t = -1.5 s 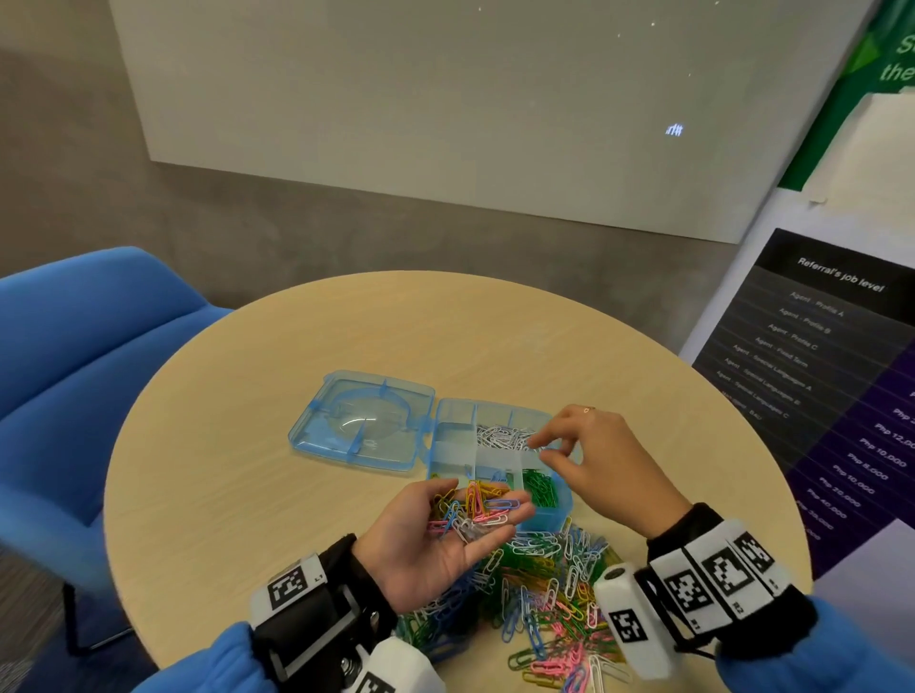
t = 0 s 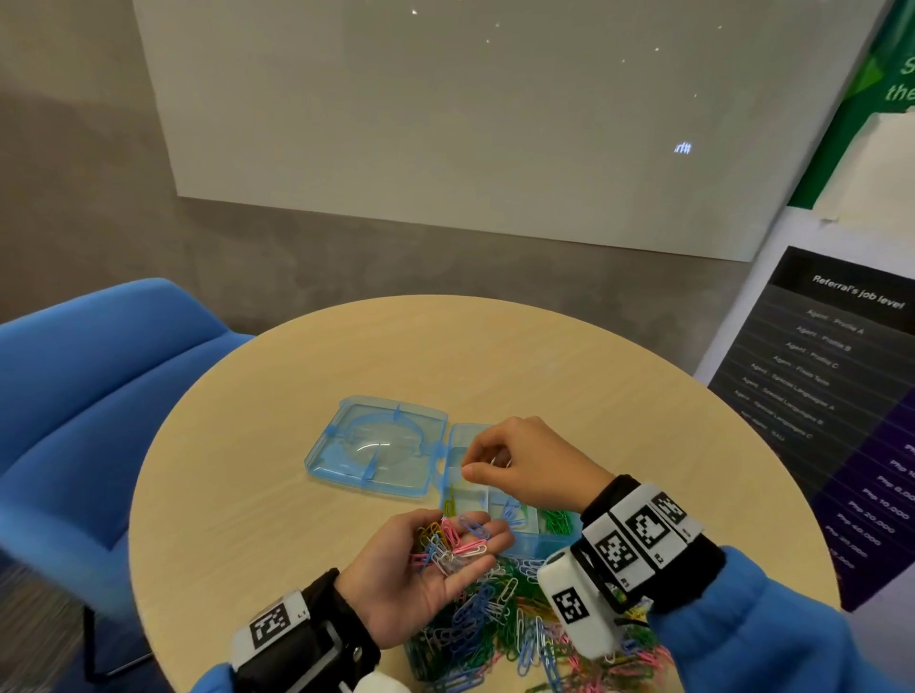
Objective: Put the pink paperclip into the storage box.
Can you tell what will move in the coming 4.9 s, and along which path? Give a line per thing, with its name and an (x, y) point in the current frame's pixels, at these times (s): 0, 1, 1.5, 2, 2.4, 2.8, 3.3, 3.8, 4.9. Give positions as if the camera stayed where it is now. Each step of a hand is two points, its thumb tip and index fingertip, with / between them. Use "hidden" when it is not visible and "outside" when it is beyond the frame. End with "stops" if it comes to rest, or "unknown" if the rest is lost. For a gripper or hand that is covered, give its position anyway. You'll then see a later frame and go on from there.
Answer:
handful of mixed-color paperclips: (449, 544) (454, 543) (430, 521) (420, 511) (426, 514) (426, 517) (426, 522) (425, 524) (433, 524)
small bunch of pink paperclips: (463, 542) (466, 537) (443, 516) (431, 504) (439, 508) (441, 510) hidden hidden hidden
left hand: (452, 516)/(500, 527) (465, 512)/(498, 531) (436, 491)/(479, 497) (426, 480)/(469, 483) (429, 481)/(474, 488) (437, 486)/(482, 498) (447, 490)/(481, 481) (448, 488)/(485, 479) (448, 488)/(483, 489)
right hand: (461, 464)/(464, 469) (478, 529)/(488, 525) (516, 490)/(492, 492) (518, 499)/(495, 516) (505, 483)/(497, 489) (450, 508)/(456, 508) (431, 498)/(438, 492) (428, 497)/(433, 499) (433, 498)/(439, 494)

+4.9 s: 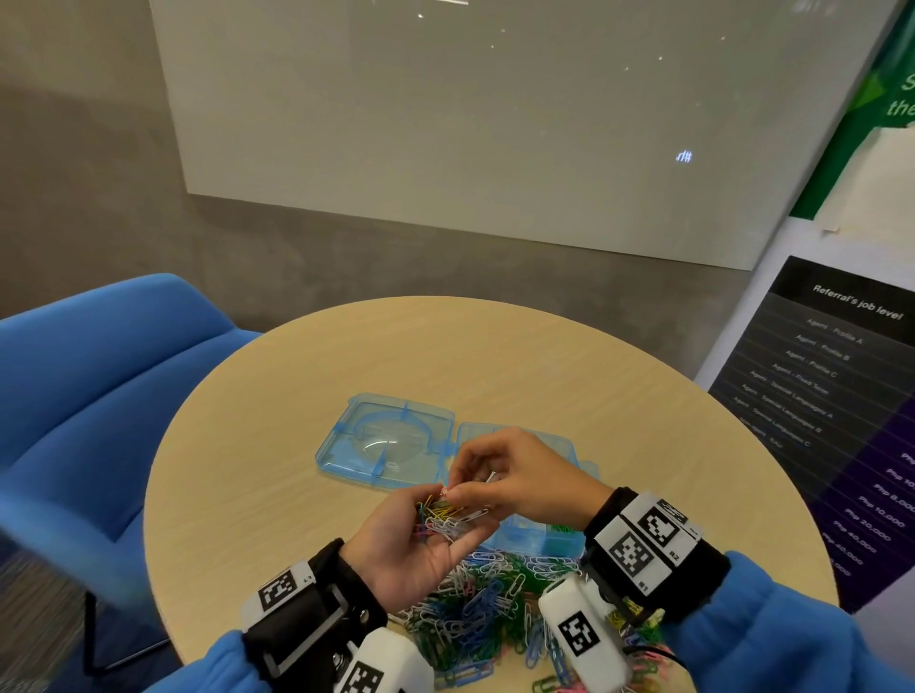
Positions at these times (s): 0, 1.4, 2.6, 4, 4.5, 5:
handful of mixed-color paperclips: (445, 519) (422, 505) (429, 498) (428, 522) (431, 517) (435, 514)
small bunch of pink paperclips: hidden (421, 517) (468, 456) stops
small bunch of white paperclips: hidden hidden (442, 503) (465, 511) (471, 480) (489, 460)
left hand: (460, 484)/(493, 486) (448, 469)/(479, 465) (430, 467)/(477, 469) (449, 479)/(472, 482) (443, 483)/(488, 484) (446, 484)/(497, 487)
right hand: (446, 493)/(451, 489) (428, 518)/(425, 512) (467, 429)/(459, 436) (439, 531)/(435, 525) (446, 480)/(446, 488) (481, 436)/(470, 454)

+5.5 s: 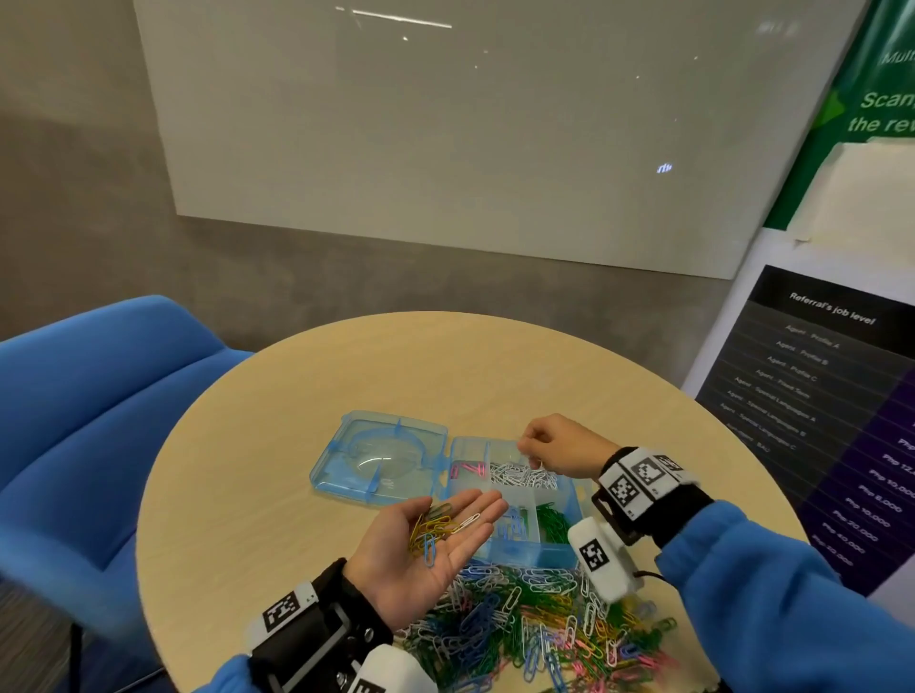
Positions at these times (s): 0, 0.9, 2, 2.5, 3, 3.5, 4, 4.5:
handful of mixed-color paperclips: (435, 527) (408, 507) (420, 508) (420, 520) (422, 523) (423, 529) (427, 530) (419, 524)
left hand: (443, 496)/(492, 497) (410, 477)/(458, 475) (413, 468)/(468, 477) (443, 482)/(461, 484) (438, 491)/(474, 495) (444, 494)/(482, 493) (433, 489)/(487, 496) (420, 480)/(472, 488)
right hand: (515, 438)/(523, 456) (479, 455)/(484, 470) (460, 473)/(458, 473) (432, 517)/(434, 509) (442, 510)/(437, 508) (433, 506)/(426, 508) (445, 478)/(443, 482) (546, 451)/(543, 462)

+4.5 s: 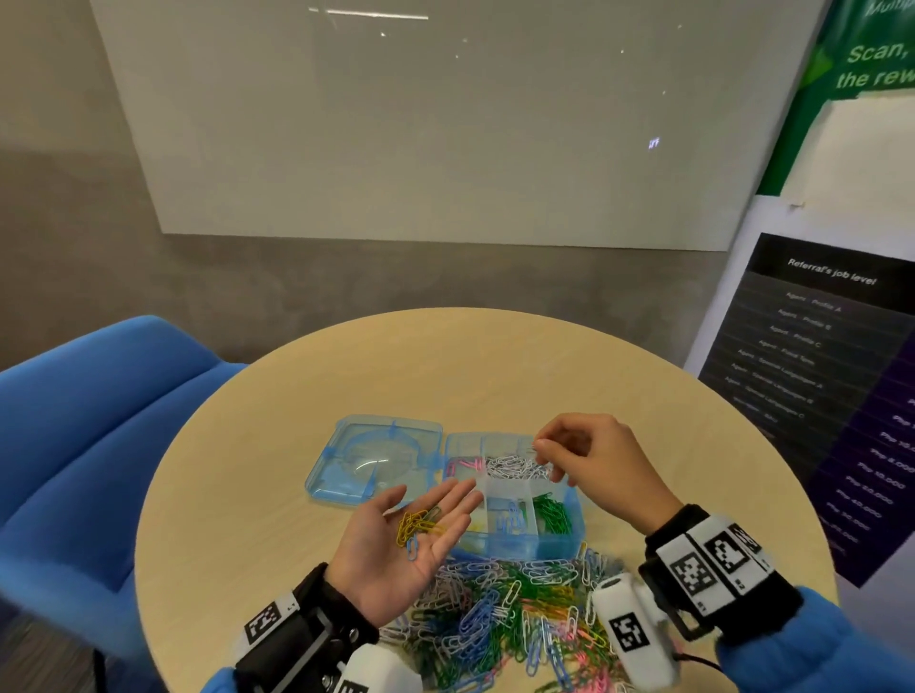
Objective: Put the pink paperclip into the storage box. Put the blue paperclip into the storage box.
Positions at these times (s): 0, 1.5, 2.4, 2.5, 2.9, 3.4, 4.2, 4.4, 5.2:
handful of mixed-color paperclips: (416, 526) (417, 527) (429, 528) (427, 528) (397, 507) (400, 526) (404, 524) (414, 533) hidden
small bunch of yellow paperclips: (416, 524) (417, 524) (463, 452) (481, 443) (466, 474) hidden hidden hidden hidden
left hand: (414, 482)/(468, 485) (400, 467)/(468, 483) (404, 479)/(467, 500) (401, 478)/(462, 493) (375, 464)/(425, 466) (380, 458)/(458, 475) (397, 457)/(437, 467) (410, 465)/(448, 480) (484, 371)/(478, 368)
right hand: (540, 443)/(538, 453) (418, 523)/(405, 506) (461, 460)/(460, 468) (476, 450)/(480, 461) (472, 474)/(472, 473) (414, 513)/(406, 512) (424, 502)/(411, 497) (455, 493)/(452, 498) (589, 508)/(581, 510)

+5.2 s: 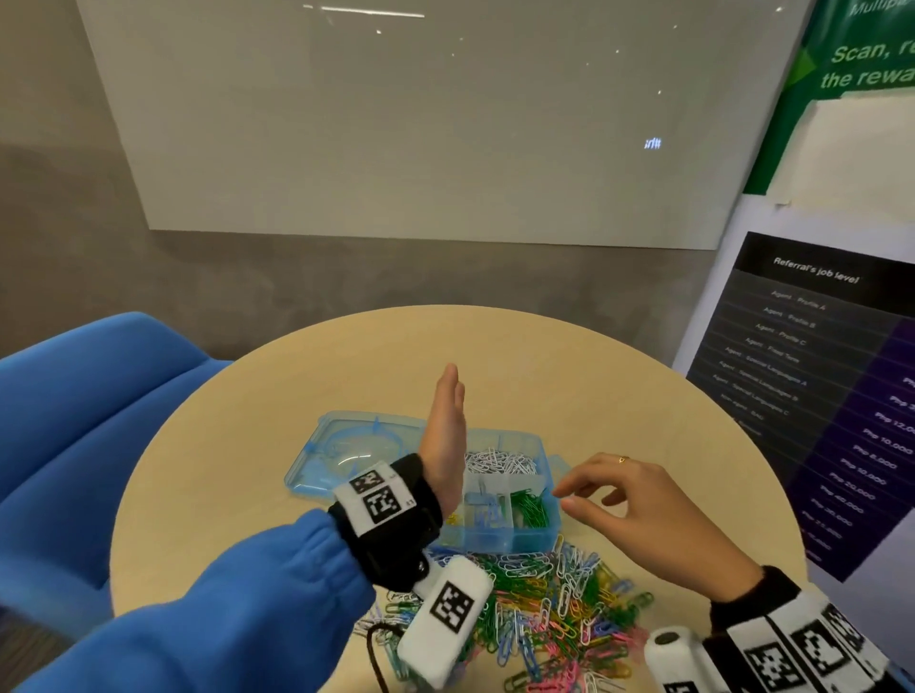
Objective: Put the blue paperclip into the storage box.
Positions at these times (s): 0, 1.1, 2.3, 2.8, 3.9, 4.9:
handful of mostly blue and green paperclips: hidden (447, 621) (447, 621) (447, 621) (459, 600) (514, 572)
left hand: (457, 366)/(454, 363) (522, 529)/(503, 507) (520, 534)/(510, 506) (458, 609)/(432, 550) (454, 553)/(455, 544) (518, 588)/(531, 514)
right hand: (559, 501)/(551, 503) (689, 604)/(639, 569) (658, 609)/(638, 602) (660, 642)/(635, 621) (623, 614)/(598, 601) (511, 545)/(471, 543)

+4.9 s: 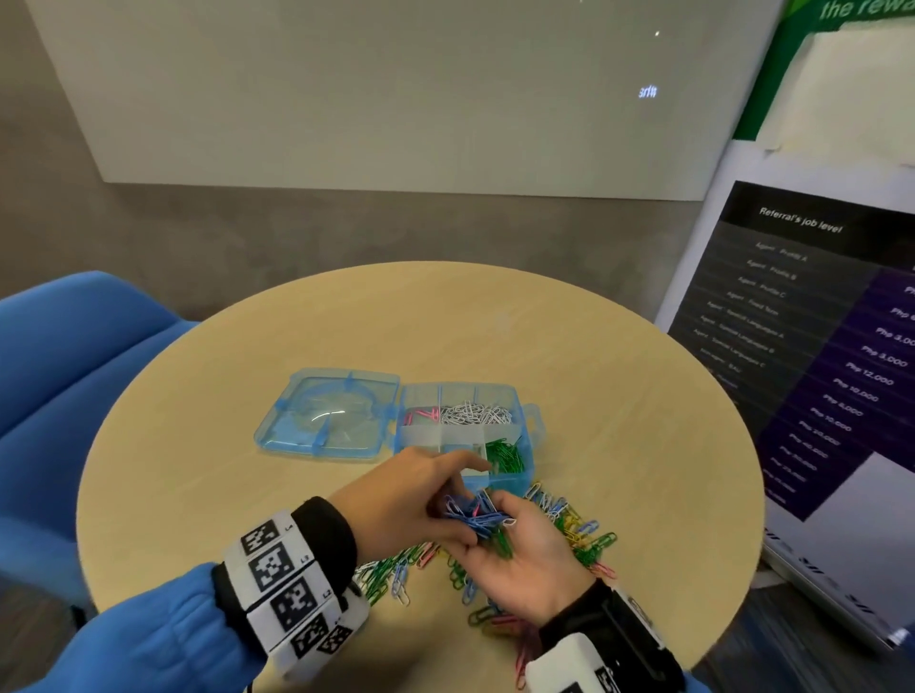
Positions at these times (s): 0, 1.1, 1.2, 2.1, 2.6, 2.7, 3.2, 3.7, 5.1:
handful of mostly blue and green paperclips: (479, 517) (470, 529) (472, 531) (504, 534) (501, 539) (500, 537) (494, 529) (487, 531) (500, 525)
left hand: (482, 531)/(497, 462) (462, 474)/(457, 463) (462, 465)/(454, 458) (498, 536)/(496, 510) (490, 541)/(477, 530) (490, 531)/(476, 524) (484, 509)/(484, 500) (483, 507)/(485, 499) (487, 439)/(492, 436)
right hand: (479, 492)/(439, 492) (475, 490)/(430, 485) (480, 495)/(427, 489) (501, 496)/(464, 499) (489, 498)/(461, 505) (488, 494)/(460, 499) (491, 492)/(464, 489) (484, 492)/(461, 496) (508, 492)/(461, 486)

